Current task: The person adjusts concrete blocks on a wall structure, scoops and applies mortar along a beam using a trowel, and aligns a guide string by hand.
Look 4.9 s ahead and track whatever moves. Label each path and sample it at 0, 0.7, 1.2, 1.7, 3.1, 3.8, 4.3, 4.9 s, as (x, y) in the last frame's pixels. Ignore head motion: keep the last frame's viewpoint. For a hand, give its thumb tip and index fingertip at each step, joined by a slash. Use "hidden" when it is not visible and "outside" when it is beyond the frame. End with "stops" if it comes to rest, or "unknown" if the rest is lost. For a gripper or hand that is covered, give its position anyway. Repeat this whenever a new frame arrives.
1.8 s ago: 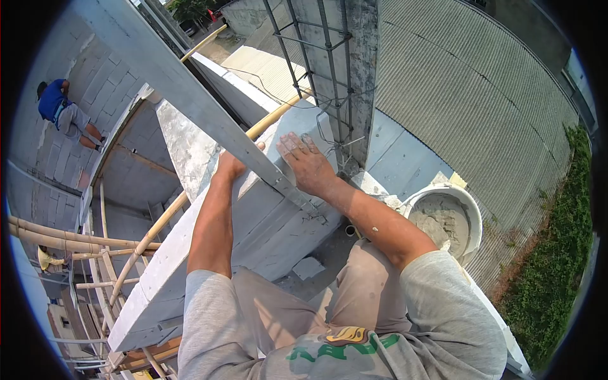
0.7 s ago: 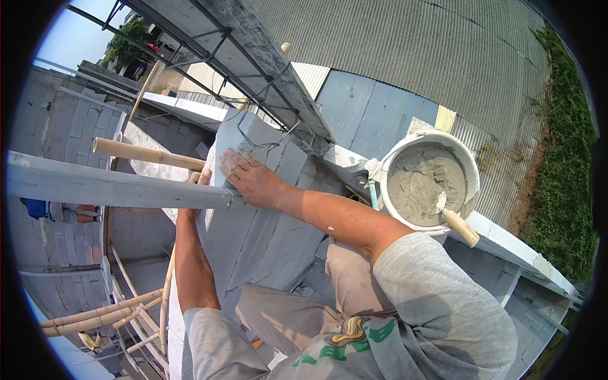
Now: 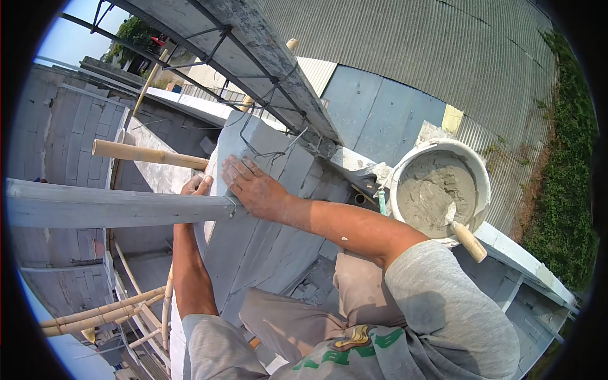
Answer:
left hand: (209, 177)/(208, 189) (209, 178)/(203, 189) (209, 177)/(204, 188) (207, 179)/(201, 190) (218, 261)/(209, 250) (216, 34)/(148, 66) (214, 39)/(174, 49) (211, 45)/(169, 78)
right hand: (242, 195)/(226, 173) (243, 193)/(230, 171) (245, 193)/(231, 172) (245, 192)/(230, 173) (245, 194)/(222, 174) (249, 194)/(224, 173) (251, 194)/(227, 173) (300, 187)/(300, 180)

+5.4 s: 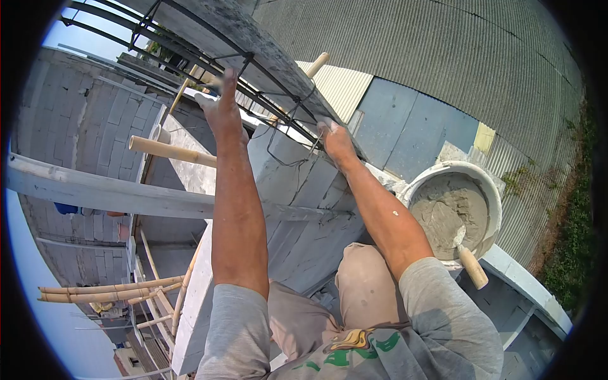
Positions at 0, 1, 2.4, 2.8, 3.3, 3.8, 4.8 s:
left hand: (231, 72)/(203, 94) (208, 81)/(215, 77) (205, 78)/(221, 78) (191, 85)/(217, 79) (224, 156)/(222, 140) (195, 238)/(196, 236) (204, 269)/(194, 259)
right hand: (321, 122)/(322, 120) (289, 112)/(301, 126) (288, 117)/(292, 121) (290, 116)/(293, 121) (293, 114)/(303, 119) (343, 184)/(346, 194) (409, 303)/(412, 301)

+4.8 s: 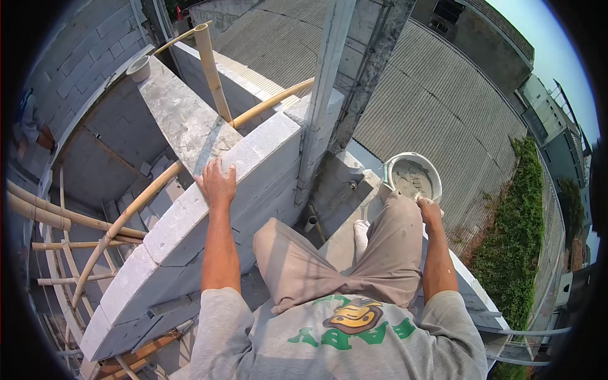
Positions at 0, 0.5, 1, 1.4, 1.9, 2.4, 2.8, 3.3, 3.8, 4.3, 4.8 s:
right hand: (420, 198)/(417, 204) (421, 194)/(417, 200) (425, 187)/(419, 194) (368, 172)/(363, 180) (307, 234)/(311, 243) (297, 235)/(303, 241) (282, 238)/(289, 244) (279, 249)/(289, 251) (291, 232)/(301, 236) (385, 185)/(391, 182) (386, 180)/(393, 175)

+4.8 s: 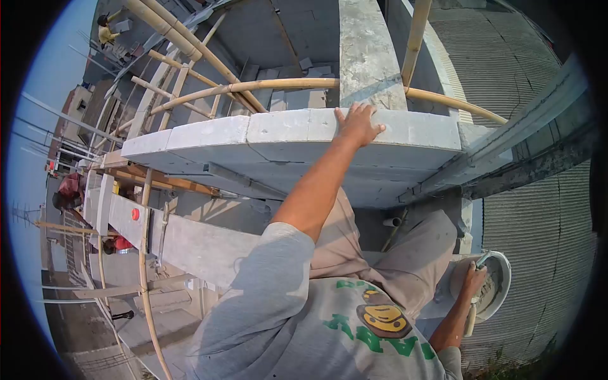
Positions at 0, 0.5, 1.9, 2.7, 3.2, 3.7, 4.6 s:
right hand: (474, 263)/(481, 265) (467, 260)/(476, 264) (470, 175)/(472, 174) (475, 168)/(470, 171) (471, 171)/(471, 171) (467, 169)/(480, 166) (470, 167)/(477, 168)

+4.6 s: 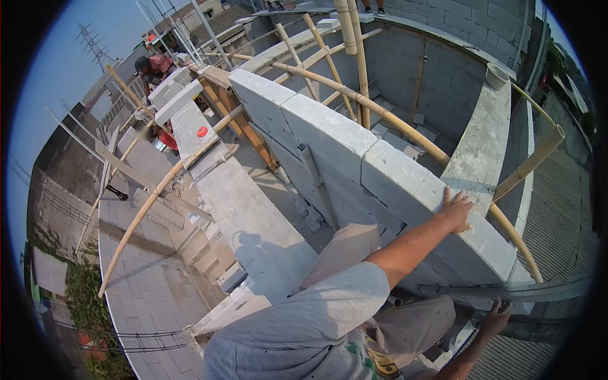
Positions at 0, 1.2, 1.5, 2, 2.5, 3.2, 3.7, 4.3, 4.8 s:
thin guide string: hidden (505, 307) (518, 291) (518, 290) (503, 303) (498, 296) (500, 264) (512, 253) (496, 259)
left hand: (469, 229)/(471, 205) (508, 262)/(507, 249) (519, 284)/(519, 281) (511, 289)/(512, 283) (495, 311)/(494, 309) (485, 279)/(479, 280) (471, 219)/(473, 221) (488, 203)/(491, 209) (465, 216)/(466, 223)
right hand: (501, 299)/(505, 303) (518, 302)/(517, 296) (527, 292)/(522, 289) (532, 284)/(530, 276) (507, 302)/(504, 299) (523, 306)/(519, 305) (534, 302)/(539, 296) (547, 297)/(547, 292) (529, 304)/(528, 302)

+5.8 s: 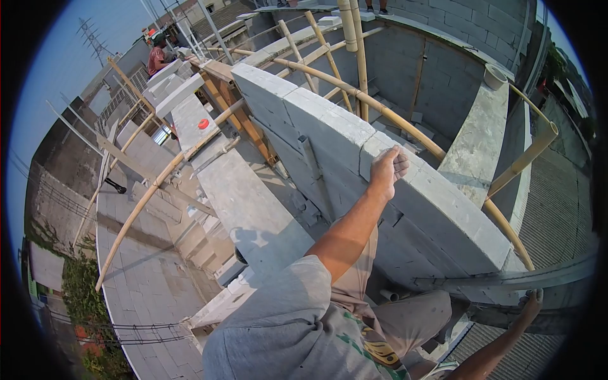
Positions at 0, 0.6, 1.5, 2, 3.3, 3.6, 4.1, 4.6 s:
thin guide string: (464, 220) (462, 213) (468, 225) (495, 273) (525, 272) (530, 268) (528, 276) (528, 285)
left hand: (395, 148)/(400, 152) (389, 134)/(395, 136) (403, 148)/(408, 146) (471, 263)/(471, 250) (529, 261)/(524, 260) (534, 260)/(530, 255) (530, 276)/(533, 265) (525, 290)/(534, 267)
right hand: (535, 289)/(533, 288) (538, 282)/(535, 281) (528, 295)/(527, 291) (523, 291)/(521, 292) (522, 282)/(528, 286) stops

